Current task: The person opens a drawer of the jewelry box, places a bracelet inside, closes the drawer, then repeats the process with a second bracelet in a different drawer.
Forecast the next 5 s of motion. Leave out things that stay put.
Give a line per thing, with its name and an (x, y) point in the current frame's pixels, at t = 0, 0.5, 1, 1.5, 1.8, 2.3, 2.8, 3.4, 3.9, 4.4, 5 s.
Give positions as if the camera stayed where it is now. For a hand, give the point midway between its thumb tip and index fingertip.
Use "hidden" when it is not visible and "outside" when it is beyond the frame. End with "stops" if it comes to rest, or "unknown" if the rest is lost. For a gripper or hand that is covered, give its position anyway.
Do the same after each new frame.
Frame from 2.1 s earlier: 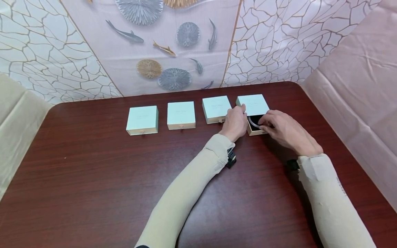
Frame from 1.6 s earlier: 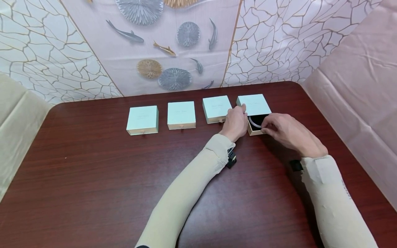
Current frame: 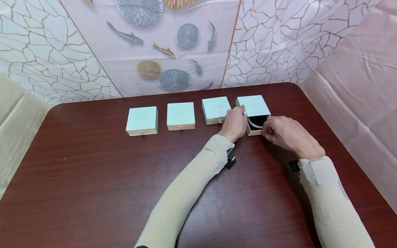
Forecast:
right hand: (269, 134) (268, 134) (268, 133) (267, 132) (267, 132) (267, 131) (267, 130) (266, 130) stops

